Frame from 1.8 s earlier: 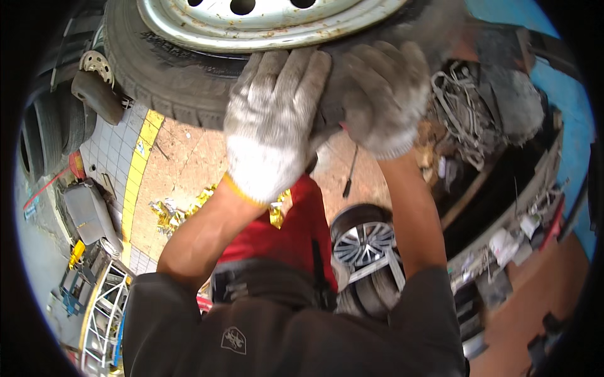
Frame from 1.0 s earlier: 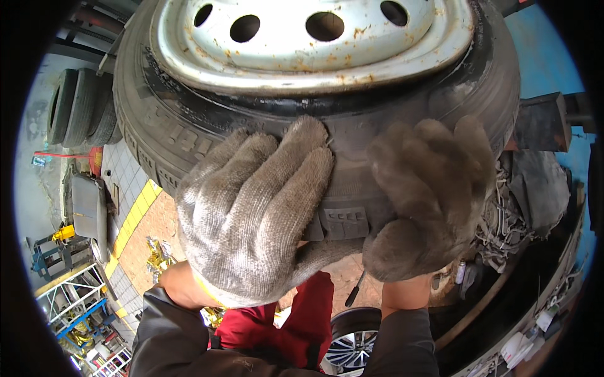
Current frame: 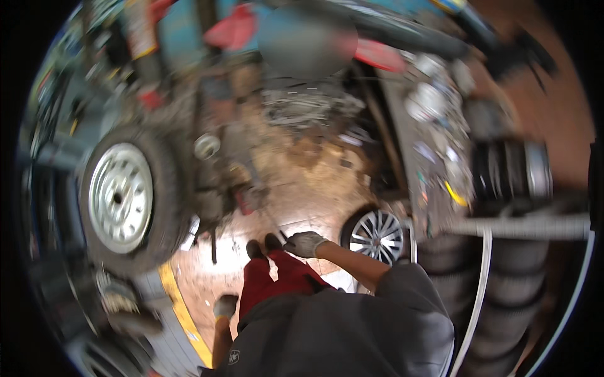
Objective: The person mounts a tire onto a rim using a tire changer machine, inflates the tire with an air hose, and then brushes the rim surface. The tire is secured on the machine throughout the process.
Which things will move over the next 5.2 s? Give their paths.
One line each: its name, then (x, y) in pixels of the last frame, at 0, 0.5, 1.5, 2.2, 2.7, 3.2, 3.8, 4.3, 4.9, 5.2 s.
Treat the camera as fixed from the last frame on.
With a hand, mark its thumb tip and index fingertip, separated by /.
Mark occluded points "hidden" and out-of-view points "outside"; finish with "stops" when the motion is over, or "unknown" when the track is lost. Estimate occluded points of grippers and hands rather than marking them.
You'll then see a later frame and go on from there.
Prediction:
thin black valve tool with red tip: hidden (438, 203) (436, 200) (316, 235) (137, 164) (92, 155) (85, 163) (84, 164) (83, 159) (79, 162)
left hand: (238, 299)/(235, 299) (226, 245)/(226, 250) (264, 232)/(263, 235) (225, 265)/(221, 260) (178, 271)/(173, 264) (124, 244)/(112, 238) (122, 240)/(110, 232) (124, 244)/(111, 233) (119, 192)/(111, 177) (126, 154)/(127, 141)
right hand: (285, 248)/(292, 247) (352, 242)/(351, 241) (411, 215)/(410, 211) (309, 225)/(299, 215) (129, 173)/(140, 165) (94, 156)/(111, 155) (96, 156)/(107, 153) (94, 157)/(105, 154) (95, 157)/(106, 156) (88, 162)/(96, 139)

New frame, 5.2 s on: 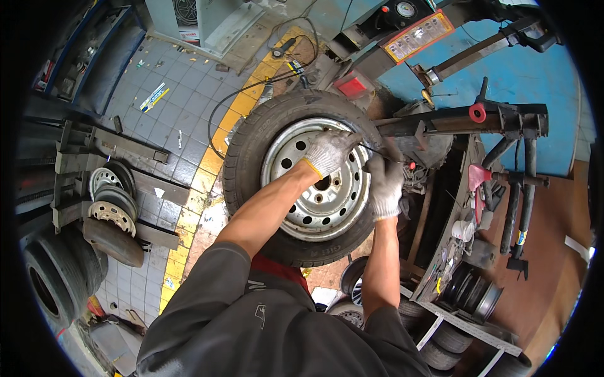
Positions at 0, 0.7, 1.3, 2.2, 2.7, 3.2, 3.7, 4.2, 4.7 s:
thin black valve tool with red tip: (379, 153) (374, 148) (375, 152) (374, 157) (376, 157) (377, 157) (367, 149) (365, 133) (376, 140)
left hand: (349, 148)/(355, 136) (314, 136)/(314, 119) (310, 134)/(309, 122) (309, 134)/(309, 121) (318, 135)/(320, 121) (323, 132)/(326, 124) (312, 134)/(312, 121) (176, 262)/(171, 257) (140, 266)/(137, 262)
right hand: (374, 156)/(386, 139) (402, 156)/(383, 136) (402, 156)/(388, 144) (414, 163)/(394, 141) (405, 166)/(387, 147) (397, 167)/(389, 147) (382, 147)/(381, 139) (354, 124)/(355, 119) (355, 124)/(354, 131)

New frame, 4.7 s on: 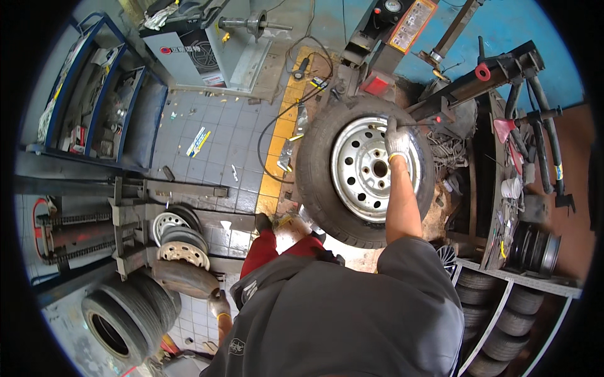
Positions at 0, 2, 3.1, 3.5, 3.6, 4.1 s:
thin black valve tool with red tip: (412, 124) (386, 178) (351, 198) (365, 140) (368, 126) (362, 97)
left hand: (221, 289)/(217, 288) (361, 137)/(366, 137) (371, 130)/(372, 131) (320, 105)/(327, 106) (322, 98)/(327, 98) (346, 89)/(347, 89)
right hand: (392, 116)/(392, 122) (376, 140)/(378, 141) (346, 154)/(342, 156) (342, 104)/(330, 108) (342, 96)/(331, 100) (363, 116)/(369, 125)

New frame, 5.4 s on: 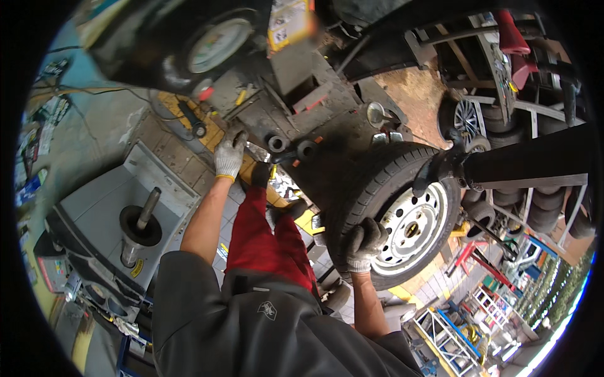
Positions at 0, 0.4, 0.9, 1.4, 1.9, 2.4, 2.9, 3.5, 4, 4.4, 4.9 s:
black rubber air hose: (233, 151) (233, 151) (234, 148) (176, 101) (189, 173) (148, 204) (303, 222) (301, 219) (303, 217) (292, 215) (285, 229)
left hand: (240, 132)/(235, 128) (185, 60)/(186, 49) (190, 31)/(190, 27) (187, 135)/(188, 138) (238, 256)/(253, 251) outside (292, 262)/(301, 272) (168, 140)/(180, 143) (173, 102)/(166, 82) (199, 103)/(171, 85) (187, 76)/(154, 63)
right hand: (359, 231)/(365, 224) (362, 225)/(372, 217) (362, 227)/(371, 219) (356, 223)/(366, 216) (257, 277)/(263, 242) (287, 321)/(284, 302) (434, 325)/(439, 310) (397, 221)/(386, 212) (379, 207)/(380, 202) (383, 210)/(380, 210) (385, 215)/(379, 217)

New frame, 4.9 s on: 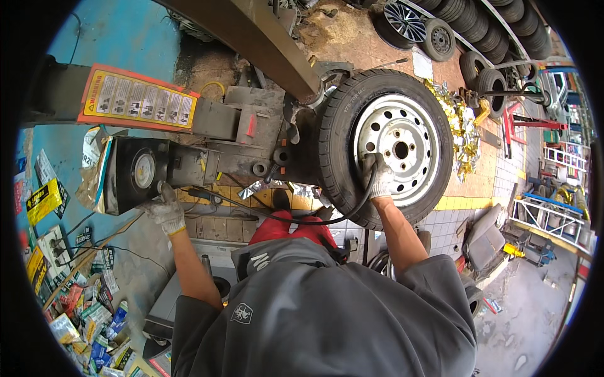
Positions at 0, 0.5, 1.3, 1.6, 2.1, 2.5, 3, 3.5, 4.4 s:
black rubber air hose: (335, 221) (333, 222) (339, 210) (330, 214) (321, 215) stops
left hand: (164, 183)/(141, 191) (161, 185)/(139, 199) (153, 174)/(121, 192) (147, 168)/(113, 185) (138, 165)/(114, 174) (147, 165)/(110, 185) stops
right hand: (369, 154)/(369, 159) (366, 157)/(365, 161) (360, 153)/(362, 154) (358, 151)/(359, 153) (354, 151)/(353, 148) (356, 150)/(354, 149) stops

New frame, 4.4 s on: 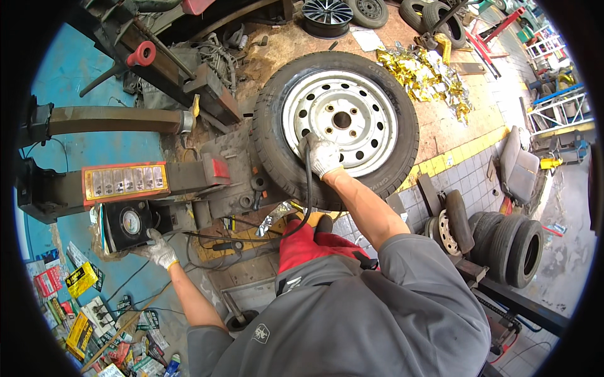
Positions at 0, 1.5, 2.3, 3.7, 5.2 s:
left hand: (151, 227)/(128, 249) (150, 228)/(128, 249) (151, 227)/(128, 250) (157, 224)/(134, 244) (160, 224)/(136, 239)
right hand: (305, 144)/(308, 145) (304, 143)/(307, 144) (305, 144)/(306, 146) (305, 142)/(310, 144) (314, 171)/(312, 152)

